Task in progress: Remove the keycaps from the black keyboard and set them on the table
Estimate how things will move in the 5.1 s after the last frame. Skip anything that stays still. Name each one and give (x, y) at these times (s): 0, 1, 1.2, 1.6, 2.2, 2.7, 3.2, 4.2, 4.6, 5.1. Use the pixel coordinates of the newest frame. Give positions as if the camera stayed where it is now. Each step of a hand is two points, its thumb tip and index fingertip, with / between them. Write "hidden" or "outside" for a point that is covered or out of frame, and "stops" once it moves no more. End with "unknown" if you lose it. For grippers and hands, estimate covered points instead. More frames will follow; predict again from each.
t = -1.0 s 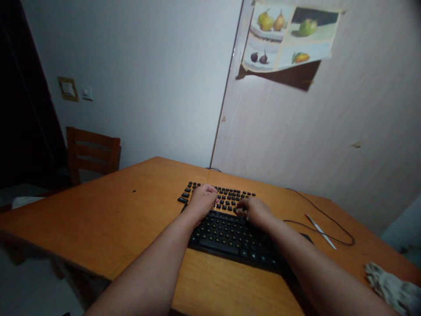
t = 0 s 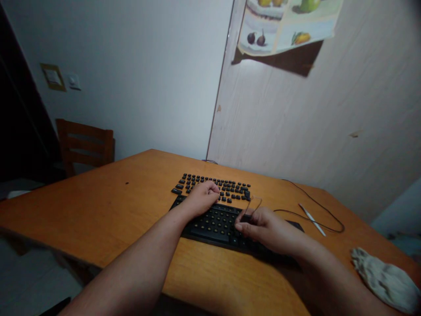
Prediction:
wire keycap puller: (247, 217) (250, 209) (256, 203) (250, 205) (243, 217) (247, 204) (243, 205) (263, 212) (251, 221) (253, 222)
small black keycap: hidden hidden (241, 218) (234, 208) (229, 208) (236, 202) stops
left hand: (216, 197)/(219, 196) (223, 206)/(226, 206) (224, 206)/(227, 206) (231, 213)/(234, 210) (231, 212)/(233, 198) (215, 185)/(214, 181) (214, 186)/(215, 182) (212, 168)/(209, 167) (220, 171)/(217, 172) (231, 186)/(230, 188)
right hand: (238, 227)/(237, 232) (240, 216)/(244, 221) (243, 208)/(247, 214) (236, 203)/(239, 209) (234, 215)/(230, 210) (241, 204)/(241, 201) (238, 205)/(236, 201) (254, 217)/(253, 225) (245, 229)/(242, 235) (241, 226)/(244, 235)

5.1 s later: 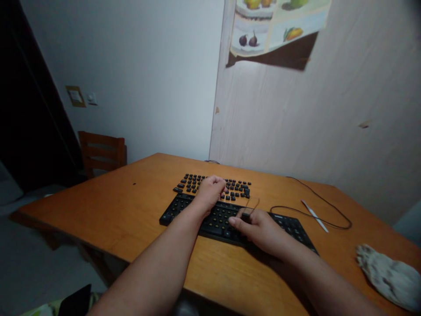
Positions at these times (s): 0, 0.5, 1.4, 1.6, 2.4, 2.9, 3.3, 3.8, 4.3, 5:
wire keycap puller: (245, 217) (260, 207) (253, 212) (254, 209) (245, 202) (251, 191) (268, 201) (264, 215) (260, 216) (258, 219)
small black keycap: hidden (245, 218) (240, 203) (240, 202) (238, 199) stops
left hand: (226, 184)/(226, 185) (235, 200)/(236, 201) (241, 206)/(239, 193) (240, 203)/(239, 191) (222, 181)/(221, 180) (223, 181)/(223, 181) (229, 187)/(228, 188) (233, 195)/(234, 194) (234, 195)/(234, 194) (235, 200)/(238, 199)
right hand: (233, 220)/(237, 229) (245, 209)/(249, 217) (242, 209)/(239, 203) (243, 207)/(242, 202) (242, 202)/(241, 200) (245, 192)/(243, 190) (254, 202)/(257, 210) (254, 224)/(253, 221) (248, 224)/(248, 222) (246, 226)/(249, 232)

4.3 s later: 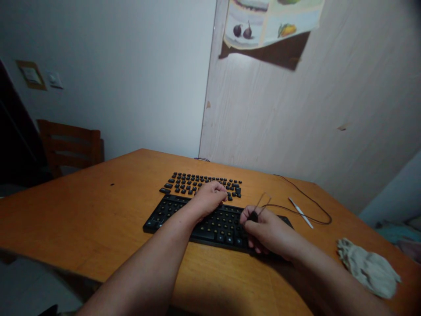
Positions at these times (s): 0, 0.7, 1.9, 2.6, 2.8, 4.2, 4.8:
wire keycap puller: (253, 217) (252, 221) (259, 207) (257, 210) (254, 211) (249, 200) (255, 207)
long black keycap: hidden hidden (242, 212) (237, 203) (237, 205) (237, 199) (238, 200)
left hand: (226, 196)/(227, 195) (228, 201)/(230, 200) (240, 216)/(239, 216) (232, 202)/(231, 200) (231, 203)/(232, 201) (217, 183)/(217, 187) (220, 187)/(221, 190)
right hand: (241, 226)/(241, 224) (240, 228)/(243, 234) (245, 206)/(249, 218) (246, 207)/(244, 200) (243, 211)/(241, 203) (244, 203)/(243, 200) (245, 211)/(244, 212)

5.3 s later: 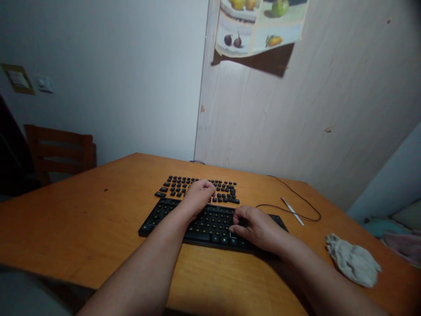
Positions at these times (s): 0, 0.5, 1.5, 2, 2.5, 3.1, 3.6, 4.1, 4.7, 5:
wire keycap puller: (243, 222) (242, 225) (274, 198) (268, 196) (265, 197) (264, 198) (247, 198) (166, 218) (149, 223) (150, 221)
left hand: (215, 190)/(215, 193) (215, 190)/(215, 192) (184, 169)/(183, 170) (159, 180)/(158, 183) (161, 203)/(163, 200) (151, 216)/(157, 208) (152, 202)/(155, 200) (159, 203)/(163, 203) (162, 203)/(167, 203) (162, 204)/(167, 204)
right hand: (234, 229)/(237, 226) (233, 231)/(239, 225) (263, 195)/(257, 200) (259, 196)/(257, 193) (263, 192)/(259, 198) (264, 191)/(264, 197) (242, 196)/(240, 196) (155, 224)/(161, 222) (139, 230)/(143, 232) (140, 228)/(143, 231)

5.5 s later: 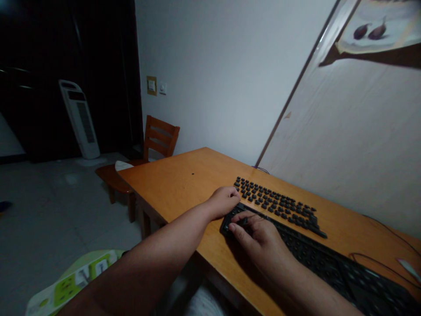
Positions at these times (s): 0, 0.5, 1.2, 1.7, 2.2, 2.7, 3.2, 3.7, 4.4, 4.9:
wire keycap puller: (243, 223) (254, 213) (266, 203) (259, 206) (269, 201) (271, 201) (270, 201) (270, 202) (255, 216) (251, 219)
small black keycap: hidden (234, 223) (244, 201) (242, 199) (229, 195) (229, 197) (232, 196) (231, 197) hidden hidden
left hand: (236, 201)/(240, 202) (235, 205)/(240, 204) (244, 199)/(243, 199) (240, 197)/(240, 194) (227, 195)/(228, 194) (227, 193)/(229, 193) (230, 197)/(234, 196) stops
right hand: (233, 225)/(232, 225) (244, 213)/(242, 217) (257, 201)/(254, 202) (252, 204)/(249, 200) (260, 199)/(255, 205) (262, 198)/(257, 198) (261, 198)/(258, 197) (261, 198)/(259, 196) (247, 222)/(243, 221) (244, 227)/(242, 229)

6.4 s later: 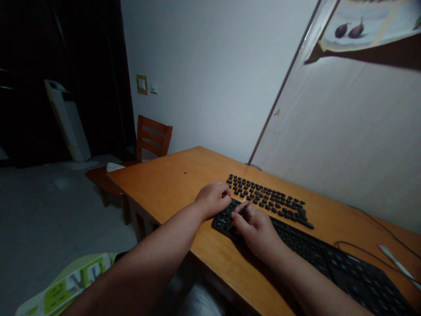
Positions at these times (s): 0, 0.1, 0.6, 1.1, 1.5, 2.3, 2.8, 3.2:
wire keycap puller: (242, 212) (244, 211) (260, 200) (252, 204) (252, 205) (255, 197) (247, 195) (245, 192)
small black keycap: (228, 228) (229, 226) (240, 205) (238, 199) (238, 200) (242, 194) (239, 198) (236, 195)
left hand: (227, 197)/(229, 199) (228, 199)/(229, 200) (231, 195)/(233, 198) (239, 200)/(237, 197) (237, 200)/(235, 196) (232, 191)/(231, 189) (220, 189)/(220, 191) (220, 190)/(221, 193)
right hand: (233, 215)/(235, 218) (234, 212)/(236, 215) (249, 199)/(249, 200) (244, 203)/(241, 200) (246, 204)/(242, 197) (246, 199)/(243, 196) (241, 199)/(241, 199) (239, 201)/(239, 200)

